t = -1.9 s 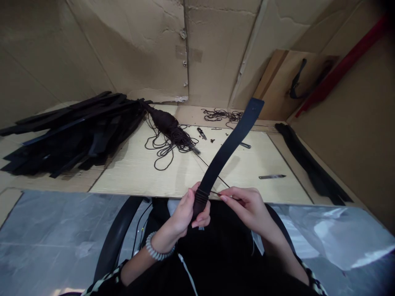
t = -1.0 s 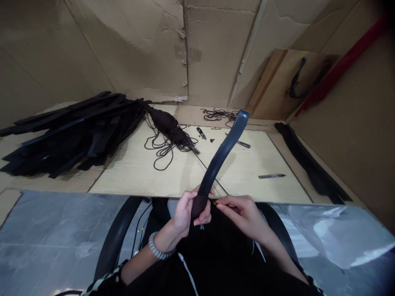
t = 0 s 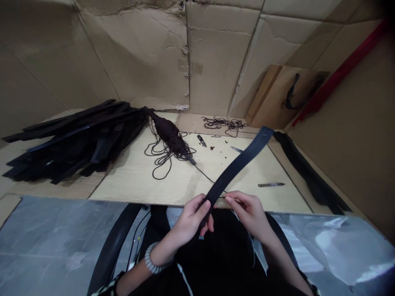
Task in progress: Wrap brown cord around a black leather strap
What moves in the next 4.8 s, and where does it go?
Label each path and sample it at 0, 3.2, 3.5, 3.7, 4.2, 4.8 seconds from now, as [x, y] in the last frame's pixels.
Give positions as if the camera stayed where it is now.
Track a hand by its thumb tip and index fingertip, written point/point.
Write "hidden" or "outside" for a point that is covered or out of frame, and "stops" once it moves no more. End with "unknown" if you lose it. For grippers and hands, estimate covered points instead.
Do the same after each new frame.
black leather strap: [221, 183] hidden hidden outside [145, 115] [116, 105]
bundle of brown cord: [169, 134] hidden hidden hidden outside outside

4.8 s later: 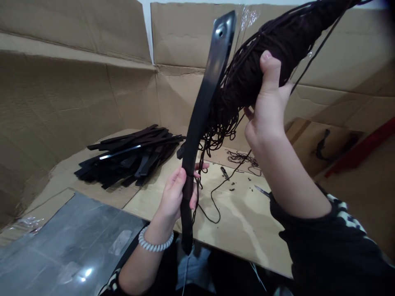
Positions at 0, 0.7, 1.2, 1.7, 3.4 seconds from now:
black leather strap: [192, 148] [188, 154] [184, 154] [186, 153] [114, 155]
bundle of brown cord: [268, 62] [266, 72] [266, 73] [265, 82] [260, 125]
left hand: [183, 167]/[197, 177] [181, 167]/[193, 182] [178, 167]/[191, 178] [179, 166]/[192, 179] [110, 171]/[129, 173]
right hand: [265, 55]/[274, 63] [266, 65]/[272, 75] [267, 67]/[274, 76] [266, 81]/[269, 86] [267, 124]/[264, 122]

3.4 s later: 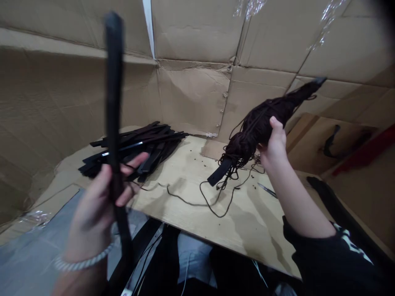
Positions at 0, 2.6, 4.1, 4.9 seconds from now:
black leather strap: [114, 152] [193, 133] [256, 231] [251, 237]
bundle of brown cord: [265, 121] [199, 158] [208, 159] [208, 159]
left hand: [111, 168]/[129, 170] [199, 133]/[195, 140] [240, 237]/[264, 257] [263, 280]/[250, 262]
right hand: [272, 119]/[269, 117] [193, 150]/[203, 142] [289, 282]/[278, 280] [271, 281]/[263, 284]

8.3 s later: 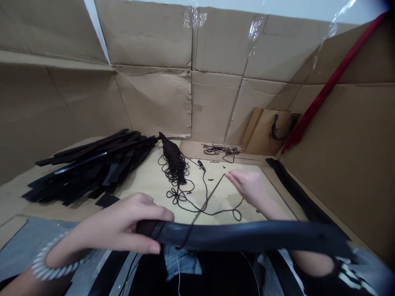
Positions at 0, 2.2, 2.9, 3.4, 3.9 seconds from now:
black leather strap: [197, 237] hidden [176, 229] [165, 185] [158, 194]
right hand: [225, 177]/[232, 184] [225, 211]/[235, 224] [265, 152]/[279, 163] unknown

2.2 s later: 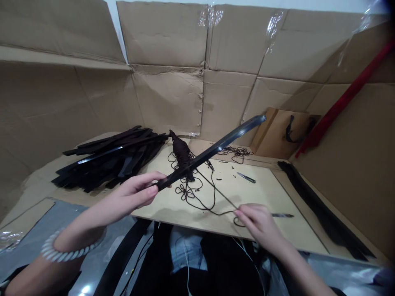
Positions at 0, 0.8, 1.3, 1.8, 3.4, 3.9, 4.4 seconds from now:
black leather strap: hidden [188, 222] [177, 180] [171, 188] [162, 191] [156, 213] [177, 216]
right hand: [235, 210]/[244, 224] [282, 152]/[296, 165] unknown

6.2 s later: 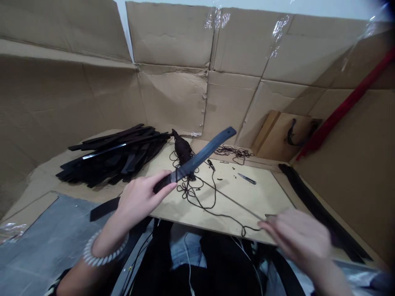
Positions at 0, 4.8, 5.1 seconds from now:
black leather strap: [172, 178] [145, 210] hidden
left hand: [173, 184]/[168, 177] [143, 219]/[148, 196] unknown
right hand: [259, 220]/[270, 232] [232, 177]/[258, 182] [222, 175]/[228, 187]

